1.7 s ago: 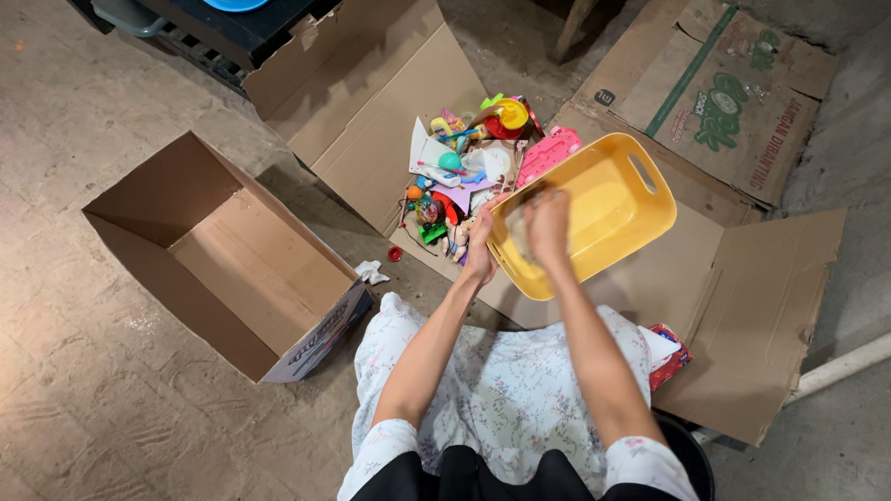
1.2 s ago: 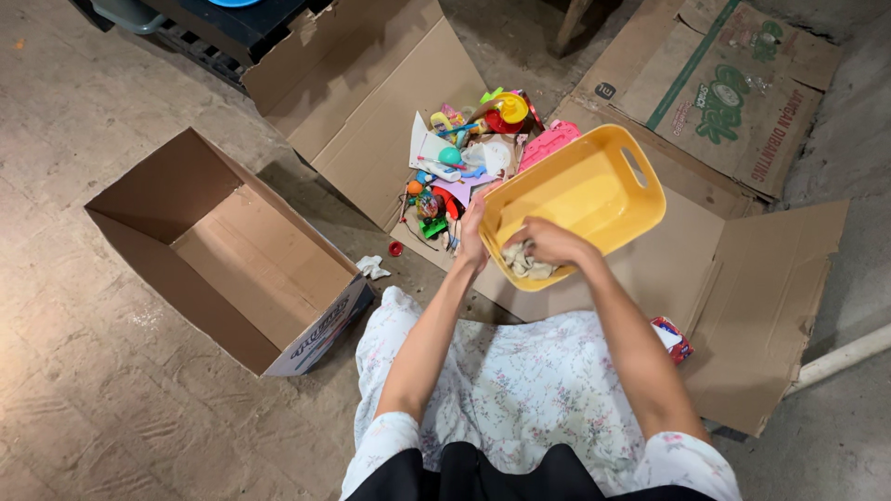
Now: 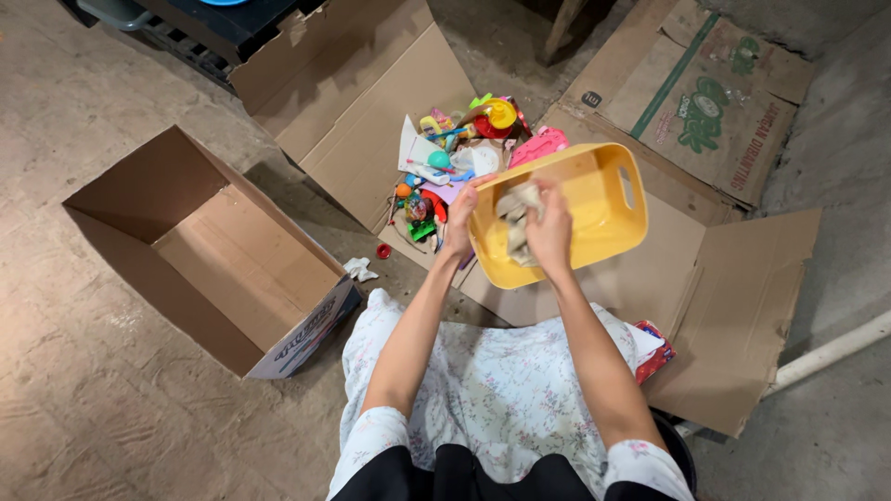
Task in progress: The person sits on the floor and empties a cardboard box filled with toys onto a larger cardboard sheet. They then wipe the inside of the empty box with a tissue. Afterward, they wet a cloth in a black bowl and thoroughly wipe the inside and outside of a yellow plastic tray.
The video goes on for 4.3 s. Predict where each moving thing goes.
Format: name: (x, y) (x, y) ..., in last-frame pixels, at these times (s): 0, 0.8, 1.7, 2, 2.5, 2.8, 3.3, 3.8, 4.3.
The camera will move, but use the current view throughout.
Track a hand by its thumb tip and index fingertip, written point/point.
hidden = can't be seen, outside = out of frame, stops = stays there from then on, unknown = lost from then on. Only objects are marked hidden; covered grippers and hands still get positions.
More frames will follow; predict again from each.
yellow plastic tray: (560, 214) (554, 216) (560, 217) (557, 230) (538, 214) (542, 240) (544, 238) (550, 231) (552, 255)
beige cloth: (521, 220) (515, 241) (516, 248) (517, 251) (519, 241) (500, 206) (521, 196) (530, 219) (527, 229)
left hand: (472, 187)/(494, 178) (459, 199)/(484, 187) (471, 203)/(489, 185) (502, 215)/(496, 188) (522, 241)/(472, 186) (478, 206)/(473, 185) (486, 197)/(479, 171) (470, 202)/(476, 179) (487, 203)/(486, 180)
right hand: (533, 212)/(538, 188) (525, 238)/(512, 229) (496, 300)/(495, 256) (488, 278)/(494, 268) (515, 215)/(500, 213) (488, 232)/(482, 219) (507, 204)/(516, 189) (525, 207)/(537, 180) (527, 209)/(542, 193)

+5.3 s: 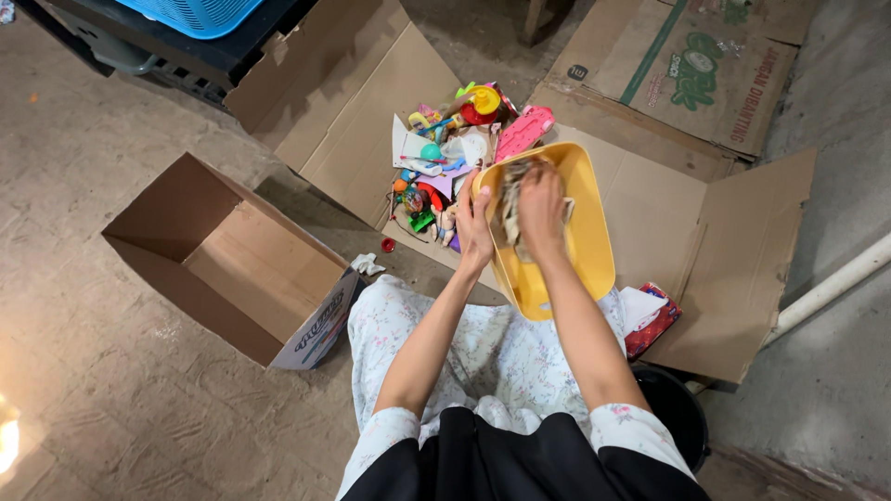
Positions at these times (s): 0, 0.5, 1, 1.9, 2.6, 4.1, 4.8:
yellow plastic tray: (547, 231) (519, 219) (524, 222) (508, 202) (499, 196) (510, 164) (538, 191)
beige cloth: (521, 206) (516, 249) (506, 213) (496, 233) (515, 241) (502, 220) (525, 158)
left hand: (484, 189)/(477, 169) (460, 181)/(456, 158) (454, 184)/(465, 157) (430, 178)/(444, 150) (419, 181)/(441, 159) (461, 191)/(463, 168) (485, 193)/(473, 164)
right hand: (530, 178)/(536, 168) (529, 212)/(532, 196) (478, 217)/(468, 197) (486, 244)/(477, 213) (523, 218)/(507, 212) (493, 250)/(493, 216) (521, 175)/(547, 142)

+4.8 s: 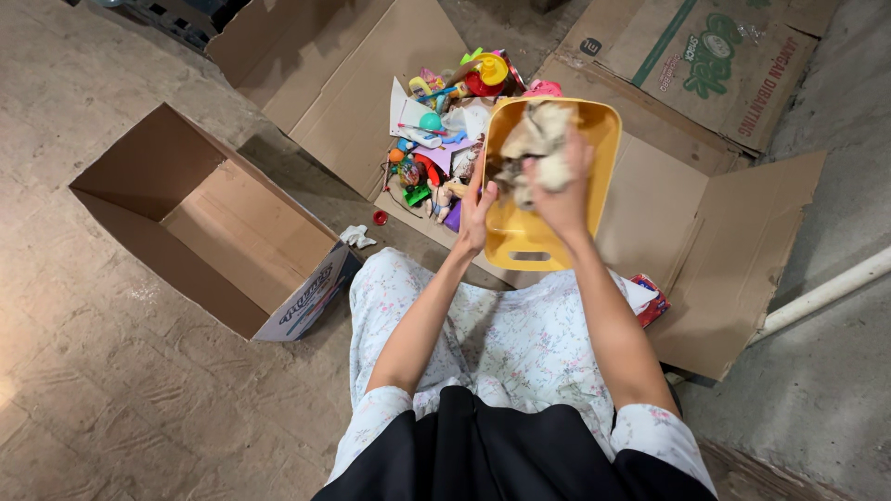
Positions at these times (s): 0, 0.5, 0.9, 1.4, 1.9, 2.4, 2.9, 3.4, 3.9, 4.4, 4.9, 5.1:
yellow plastic tray: (548, 184) (532, 167) (549, 161) (536, 189) (545, 200) (557, 190) (567, 191) (566, 184) (558, 178) (537, 171) (513, 202) (521, 204)
beige cloth: (537, 147) (508, 228) (499, 226) (524, 199) (545, 176) (486, 196) (521, 170) (526, 212) (541, 209) (519, 219) (577, 197) (620, 176)
left hand: (493, 182)/(482, 149) (470, 169)/(496, 171) (495, 159)/(481, 136) (504, 200)/(475, 162) (484, 199)/(461, 159) (474, 193)/(470, 157) (479, 189)/(475, 145) (486, 189)/(471, 142) (489, 193)/(468, 145) (464, 183)/(452, 154) (441, 156)/(445, 153) (435, 144)/(442, 142)
right hand: (532, 166)/(563, 132) (523, 234)/(518, 226) (498, 272)/(491, 220) (504, 203)/(518, 192) (546, 161)/(542, 154) (495, 226)/(485, 196) (516, 191)/(532, 166) (527, 216)/(520, 198) (518, 214)/(525, 201) (523, 202)/(516, 190) (555, 196)/(570, 175) (620, 158)/(588, 153)

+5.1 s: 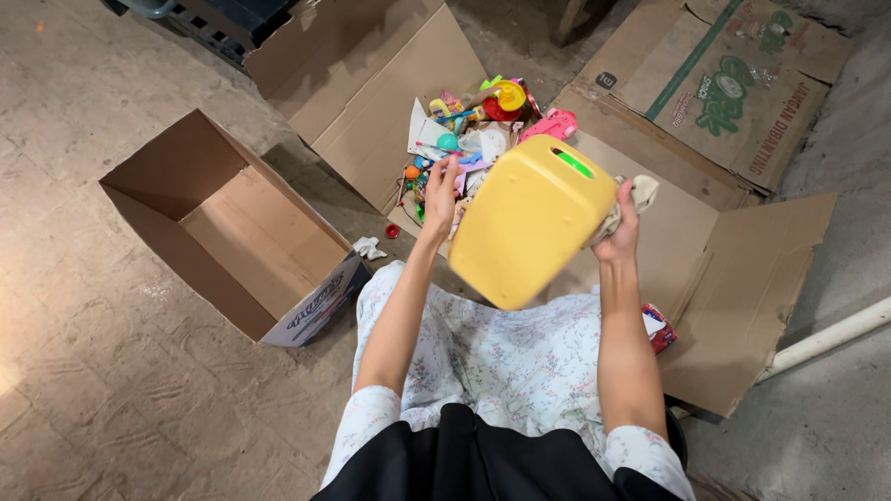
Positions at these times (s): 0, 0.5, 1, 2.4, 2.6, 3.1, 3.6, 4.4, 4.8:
yellow plastic tray: (532, 221) (513, 235) (505, 227) (513, 231) (490, 225) (502, 250) (515, 235) (524, 260) (540, 251)
beige cloth: (629, 202) (617, 188) (536, 208) (532, 195) (517, 283) (518, 216) (565, 169) (551, 211) (602, 201)
left hand: (453, 158)/(459, 157) (477, 172)/(476, 177) (495, 174)/(493, 181) (493, 179)/(498, 189) (472, 180)/(476, 191) (490, 195)/(494, 202) (505, 217)/(504, 222) (518, 221)/(506, 239) (477, 211)/(479, 231)
right hand: (630, 184)/(600, 177) (638, 173)/(627, 169) (507, 246)/(505, 226) (504, 232)/(511, 215) (535, 237)/(528, 239) (539, 167)/(549, 161) (559, 166)/(569, 155) (541, 215)/(550, 190) (618, 176)/(589, 170)

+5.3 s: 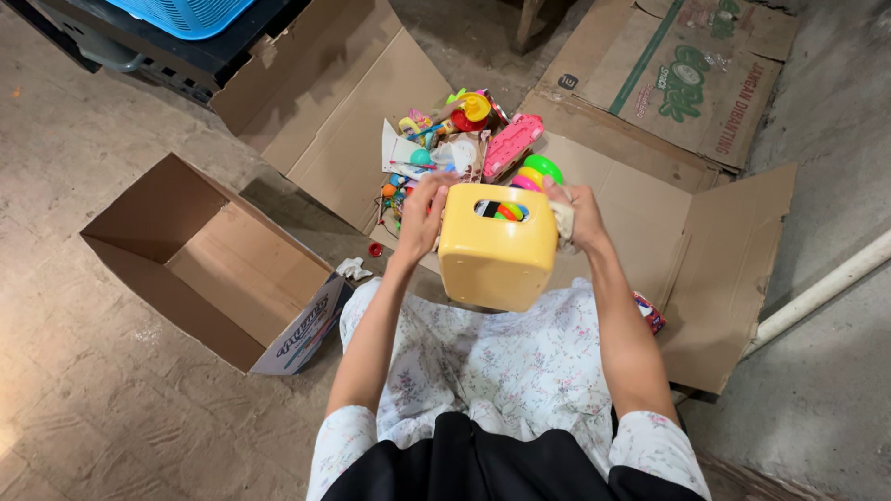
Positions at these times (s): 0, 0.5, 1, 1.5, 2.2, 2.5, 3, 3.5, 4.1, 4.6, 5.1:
yellow plastic tray: (498, 246) (510, 223) (504, 217) (467, 180) (482, 189) (496, 212) (517, 193) (533, 231) (538, 235) (522, 199) (508, 215)
beige cloth: (561, 218) (599, 177) (492, 232) (496, 199) (518, 173) (538, 161) (540, 210) (517, 185) (516, 183) (499, 200) (532, 183)
left hand: (445, 187)/(453, 178) (476, 186)/(469, 207) (444, 197)/(448, 222) (489, 194)/(496, 207) (482, 193)/(483, 179) (452, 202)/(462, 214) (436, 197)/(448, 209) (447, 200)/(456, 219) (452, 214)/(459, 231) (448, 199)/(460, 216) (472, 206)/(468, 229)
right hand: (548, 183)/(547, 216) (619, 162)/(634, 133) (489, 253)/(489, 224) (489, 233)/(483, 208) (498, 187)/(515, 164) (544, 148)/(544, 141) (529, 218)/(540, 196) (507, 184)/(520, 168) (509, 201)/(518, 183) (493, 213)/(503, 201) (529, 180)/(535, 166)

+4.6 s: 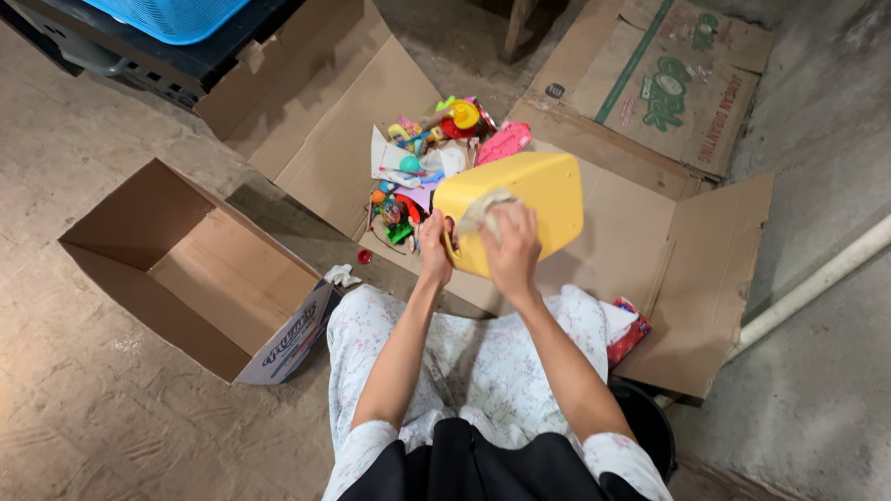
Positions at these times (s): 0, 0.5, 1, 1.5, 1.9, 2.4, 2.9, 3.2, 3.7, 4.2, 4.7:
yellow plastic tray: (510, 212) (495, 227) (504, 253) (504, 263) (509, 254) (506, 246) (495, 248) (493, 261) (493, 264) (495, 226) (471, 226)
beige cloth: (486, 213) (519, 196) (499, 221) (555, 218) (518, 212) (506, 205) (535, 184) (519, 209) (530, 205) (503, 207) (549, 199)
left hand: (437, 211)/(448, 228) (460, 218)/(456, 241) (464, 225)/(460, 251) (417, 224)/(434, 247) (500, 229)/(484, 221) (457, 195)/(472, 221) (441, 206)/(461, 226) (447, 214)/(465, 236) (454, 216)/(469, 235) (432, 200)/(457, 215) (411, 203)/(436, 198)
right hand: (481, 226)/(490, 214) (516, 193)/(521, 179) (500, 216)/(504, 200) (536, 201)/(544, 200) (505, 193)/(528, 197) (479, 229)/(494, 200) (520, 193)/(541, 168) (501, 183)/(520, 179) (511, 182)/(527, 185) (488, 233)/(480, 202) (550, 192)/(553, 182)

